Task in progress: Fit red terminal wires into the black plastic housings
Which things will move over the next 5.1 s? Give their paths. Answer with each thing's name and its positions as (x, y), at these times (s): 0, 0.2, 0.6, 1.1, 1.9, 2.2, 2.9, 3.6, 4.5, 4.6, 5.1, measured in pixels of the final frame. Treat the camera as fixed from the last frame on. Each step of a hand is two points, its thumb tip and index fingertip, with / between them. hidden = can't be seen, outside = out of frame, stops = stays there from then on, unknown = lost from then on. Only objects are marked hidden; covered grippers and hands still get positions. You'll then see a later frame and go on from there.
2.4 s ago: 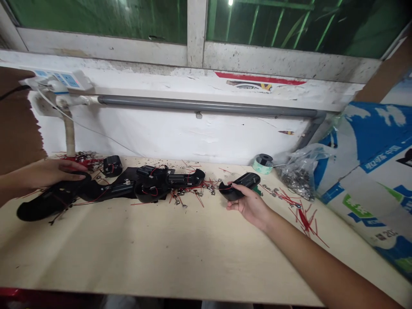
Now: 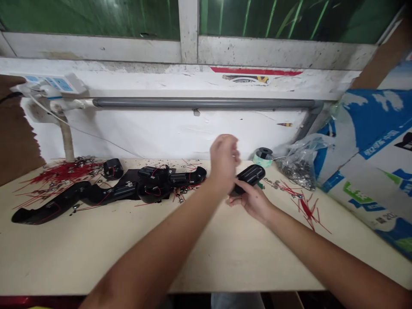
black plastic housing with red wire: hidden (243, 185) (242, 193) (237, 195) (226, 208) (225, 208) (226, 210) (224, 212) (222, 214) stops
left hand: (230, 145)/(241, 149) (226, 175)/(229, 173) (218, 187)/(226, 183) (224, 189)/(232, 180) (224, 189)/(224, 191) (223, 188)/(223, 190) (224, 188)/(225, 191) (225, 188)/(225, 193) (223, 189)/(228, 194) stops

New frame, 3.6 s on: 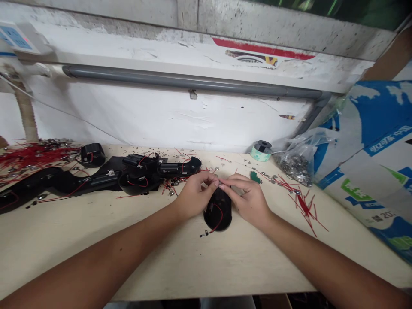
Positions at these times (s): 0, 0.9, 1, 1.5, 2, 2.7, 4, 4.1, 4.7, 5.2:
right hand: (222, 185)/(217, 182) (223, 187)/(218, 187) (222, 187)/(218, 187) (222, 189)/(217, 189) (222, 189)/(217, 187) (221, 188)/(216, 188) (222, 189)/(217, 193) (222, 189)/(217, 193) (221, 187)/(218, 186) (221, 188)/(218, 190)

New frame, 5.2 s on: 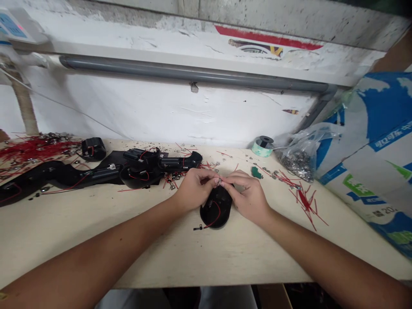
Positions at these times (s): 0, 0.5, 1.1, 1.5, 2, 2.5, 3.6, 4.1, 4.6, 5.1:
black plastic housing with red wire: (216, 204) (217, 204) (216, 204) (217, 204) (218, 201) (218, 201) (224, 199) (222, 196) (225, 188) (225, 189)
left hand: (220, 180)/(223, 185) (220, 180)/(223, 185) (219, 180)/(223, 185) (219, 180)/(224, 184) (214, 166)/(213, 171) (210, 163)/(214, 170) (221, 181)/(222, 182) (221, 171)/(224, 178) (222, 177)/(221, 172) (222, 177)/(225, 175)
right hand: (222, 182)/(219, 184) (222, 182)/(219, 184) (222, 183)/(218, 185) (222, 182)/(218, 185) (223, 179)/(221, 176) (223, 180)/(220, 176) (222, 201)/(218, 169) (220, 195)/(219, 170) (224, 188)/(226, 163) (223, 188)/(227, 162)

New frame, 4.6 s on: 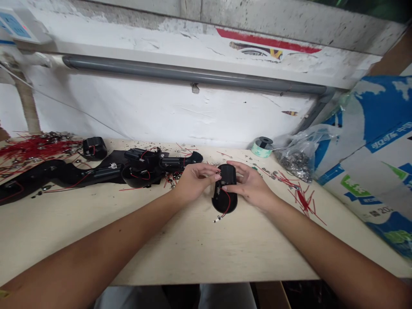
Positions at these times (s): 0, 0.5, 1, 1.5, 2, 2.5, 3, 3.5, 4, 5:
left hand: (222, 176)/(221, 172) (223, 177)/(225, 175) (222, 177)/(223, 180) (222, 181)/(222, 182) (221, 183)/(221, 186) (221, 187)/(222, 189) (219, 189)/(223, 192) (222, 185)/(225, 186) (224, 178)/(224, 177) (227, 189)/(231, 179)
right hand: (224, 188)/(226, 163) (224, 187)/(227, 162) (223, 188)/(227, 163) (223, 190)/(224, 164) (222, 190)/(223, 165) (225, 188)/(220, 167) (226, 184)/(221, 167) (229, 181)/(224, 164) (231, 178)/(225, 160) (224, 188)/(219, 164)

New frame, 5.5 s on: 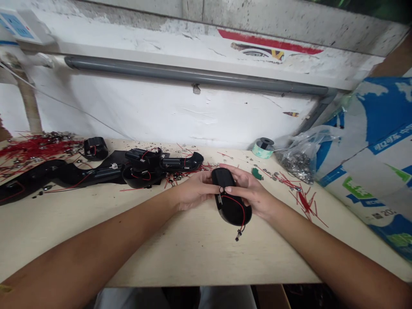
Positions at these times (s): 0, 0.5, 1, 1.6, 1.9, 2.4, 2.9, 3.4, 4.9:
black plastic housing with red wire: (230, 196) (230, 192) (229, 184) (233, 178) (237, 175) (237, 175) (234, 176) (241, 175) (230, 181)
left hand: (229, 192)/(232, 181) (228, 187)/(230, 180) (225, 177)/(226, 175) (223, 174)/(220, 172) (236, 198)/(228, 187) (230, 187)/(227, 195) (224, 182)/(220, 189) (216, 180)/(219, 182) (219, 177)/(226, 173)
right hand: (225, 190)/(220, 166) (227, 186)/(223, 165) (233, 166)/(218, 171) (240, 162)/(224, 167) (244, 160)/(230, 159) unknown

